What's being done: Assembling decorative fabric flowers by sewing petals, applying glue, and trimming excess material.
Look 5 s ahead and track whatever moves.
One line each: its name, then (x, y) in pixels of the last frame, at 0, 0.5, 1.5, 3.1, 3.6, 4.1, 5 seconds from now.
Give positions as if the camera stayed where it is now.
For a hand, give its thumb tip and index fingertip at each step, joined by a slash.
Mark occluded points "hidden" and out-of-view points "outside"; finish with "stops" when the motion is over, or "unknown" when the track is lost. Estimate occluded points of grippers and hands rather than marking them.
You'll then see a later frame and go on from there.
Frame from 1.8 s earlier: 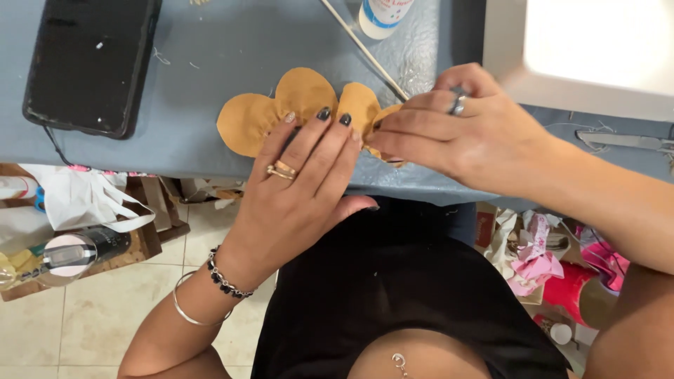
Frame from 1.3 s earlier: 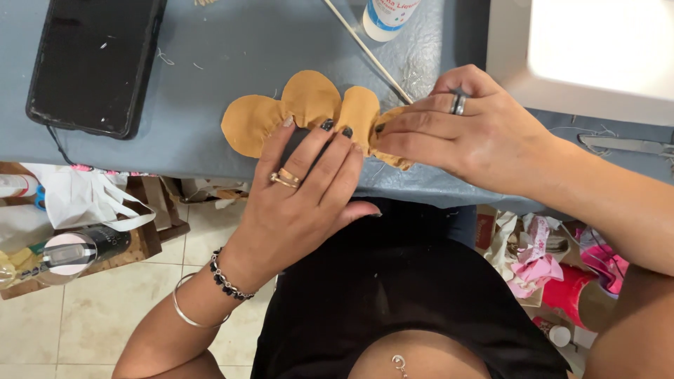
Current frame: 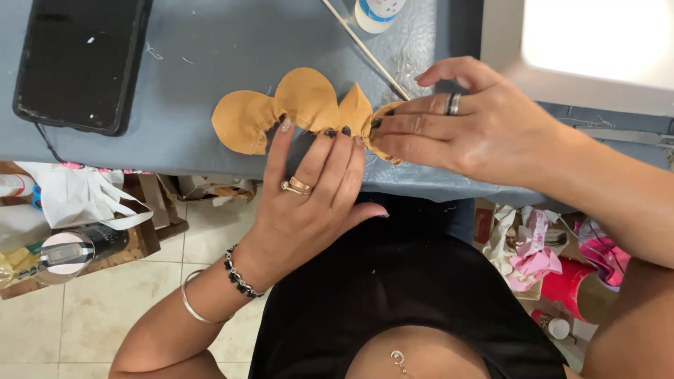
clear glue bottle with blue label: (378, 12) (371, 15) hidden hidden hidden (275, 82) (482, 35)
left hand: (394, 214)/(358, 145) (368, 224)/(348, 191) (282, 206)/(267, 164) (264, 170)/(245, 159) (265, 172)/(255, 167) (260, 175)/(254, 179) (265, 177)/(259, 181)
right hand: (400, 137)/(384, 145) (373, 27)/outside unknown

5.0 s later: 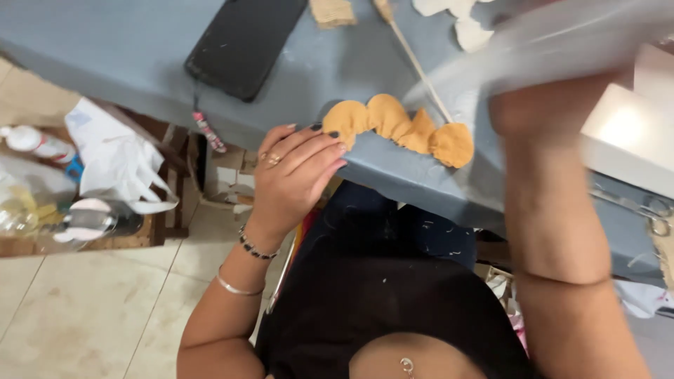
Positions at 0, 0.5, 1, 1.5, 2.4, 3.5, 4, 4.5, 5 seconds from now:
clear glue bottle with blue label: (553, 44) (478, 48) (404, 75) (415, 68) (434, 59) (425, 71) (426, 71) (395, 88) (392, 86)
right hand: (497, 59)/(448, 45) (569, 37)/(523, 30) (372, 67)/(387, 80) (392, 53)/(385, 52) (418, 41)/(455, 10) (444, 91)/(414, 62) (447, 88)/(421, 61) (385, 106)/(385, 66) (360, 127)/(366, 86)

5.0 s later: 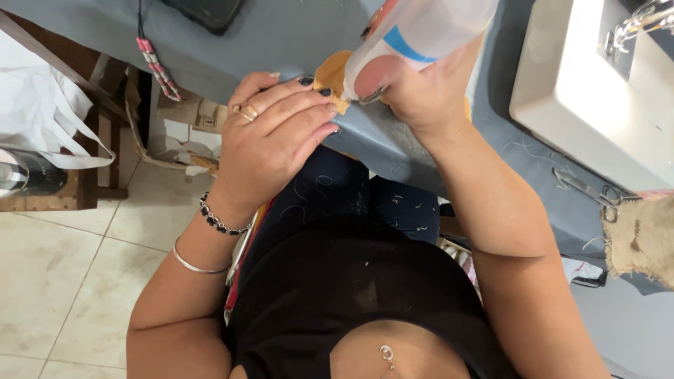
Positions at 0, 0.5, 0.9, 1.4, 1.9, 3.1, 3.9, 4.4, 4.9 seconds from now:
clear glue bottle with blue label: (416, 37) (424, 31) (426, 29) (408, 35) (439, 15) (445, 7) (458, 15) (462, 25) (481, 33)
left hand: (339, 114)/(331, 111) (337, 114)/(331, 114) (338, 114)/(332, 114) (337, 113)/(331, 111) (337, 113)/(331, 113) (337, 114)/(332, 111) (394, 132)/(356, 74) (395, 135)/(382, 66) (393, 136)/(380, 77)
right hand: (374, 86)/(377, 34) (382, 69)/(382, 32) (377, 83)/(388, 31) (351, 110)/(377, 37) (388, 42)/(401, 50) (379, 17)/(437, 5) (390, 26)/(440, 31) (400, 33)/(415, 51) (422, 47)/(448, 56)

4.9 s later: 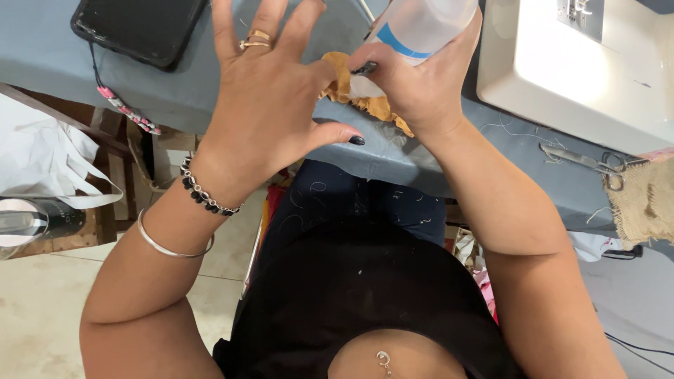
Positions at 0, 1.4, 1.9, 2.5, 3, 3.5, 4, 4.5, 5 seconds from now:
clear glue bottle with blue label: (411, 29) (427, 42) (437, 39) (447, 57) (453, 56) (485, 60) (474, 60) (491, 67) (473, 75)
left hand: (355, 140)/(330, 86) (397, 176)/(357, 117) (413, 186)/(363, 113) (407, 188)/(362, 113) (405, 189)/(362, 112) (406, 187)/(366, 115) (440, 201)/(406, 125) (432, 199)/(402, 125) (433, 199)/(404, 126)
right hand: (359, 52)/(382, 57) (379, 55)/(384, 71) (394, 34)/(399, 59) (381, 73)/(431, 85) (392, 69)/(459, 37) (437, 80)/(456, 80) (420, 69)/(451, 67) (437, 78)/(455, 86) (406, 90)/(449, 98)

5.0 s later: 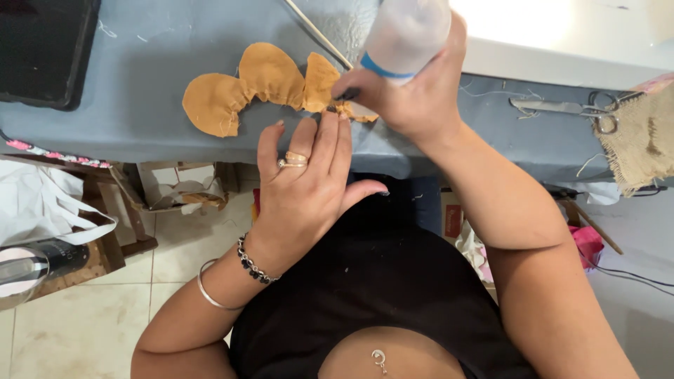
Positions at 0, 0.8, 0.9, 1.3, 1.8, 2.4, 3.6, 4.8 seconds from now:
clear glue bottle with blue label: (400, 47) (461, 43) (454, 42) (416, 44) (513, 78) (424, 35) (573, 152) (440, 197)
left hand: (392, 188)/(341, 117) (393, 186)/(341, 119) (394, 188)/(342, 120) (394, 188)/(340, 120) (391, 191)/(341, 119) (409, 202)/(367, 133) (388, 202)/(359, 148) (376, 162)/(366, 121)
right hand: (333, 77)/(379, 79) (404, 73)/(427, 61) (395, 68)/(426, 58) (344, 74)/(398, 55) (583, 61)/(529, 15) (363, 34)/(384, 47) (573, 197)/(558, 119) (399, 205)/(420, 222)

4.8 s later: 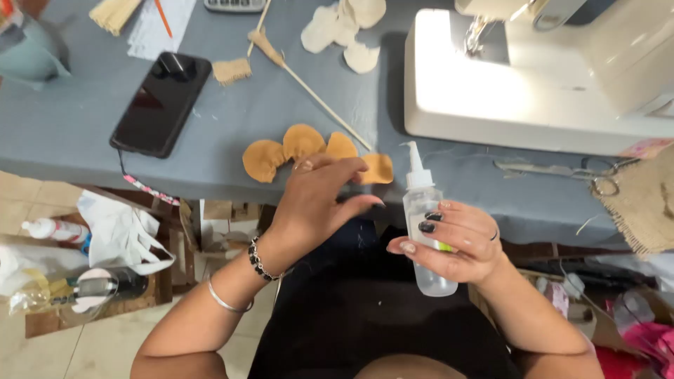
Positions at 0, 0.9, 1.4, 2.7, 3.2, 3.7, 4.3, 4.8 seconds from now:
orange fabric petal strip: (319, 146) (323, 154) (325, 152) (325, 151) (329, 144) (327, 165) (327, 165) (329, 173)
clear glue bottle with blue label: (428, 232) (431, 238) (401, 236) hidden hidden hidden hidden hidden
wooden stick with burlap tip: (309, 92) (309, 92) (309, 92) (309, 92) (309, 92) (309, 92) (327, 111) hidden
left hand: (374, 201)/(364, 168) (379, 256)/(364, 184) (304, 254)/(264, 220) unknown
right hand: (395, 239)/(407, 250) (395, 250)/(412, 260) (378, 253)/(383, 259) (374, 187)/(378, 191) (372, 175)/(371, 175) (374, 170)/(371, 162) (332, 111)/(342, 107) unknown

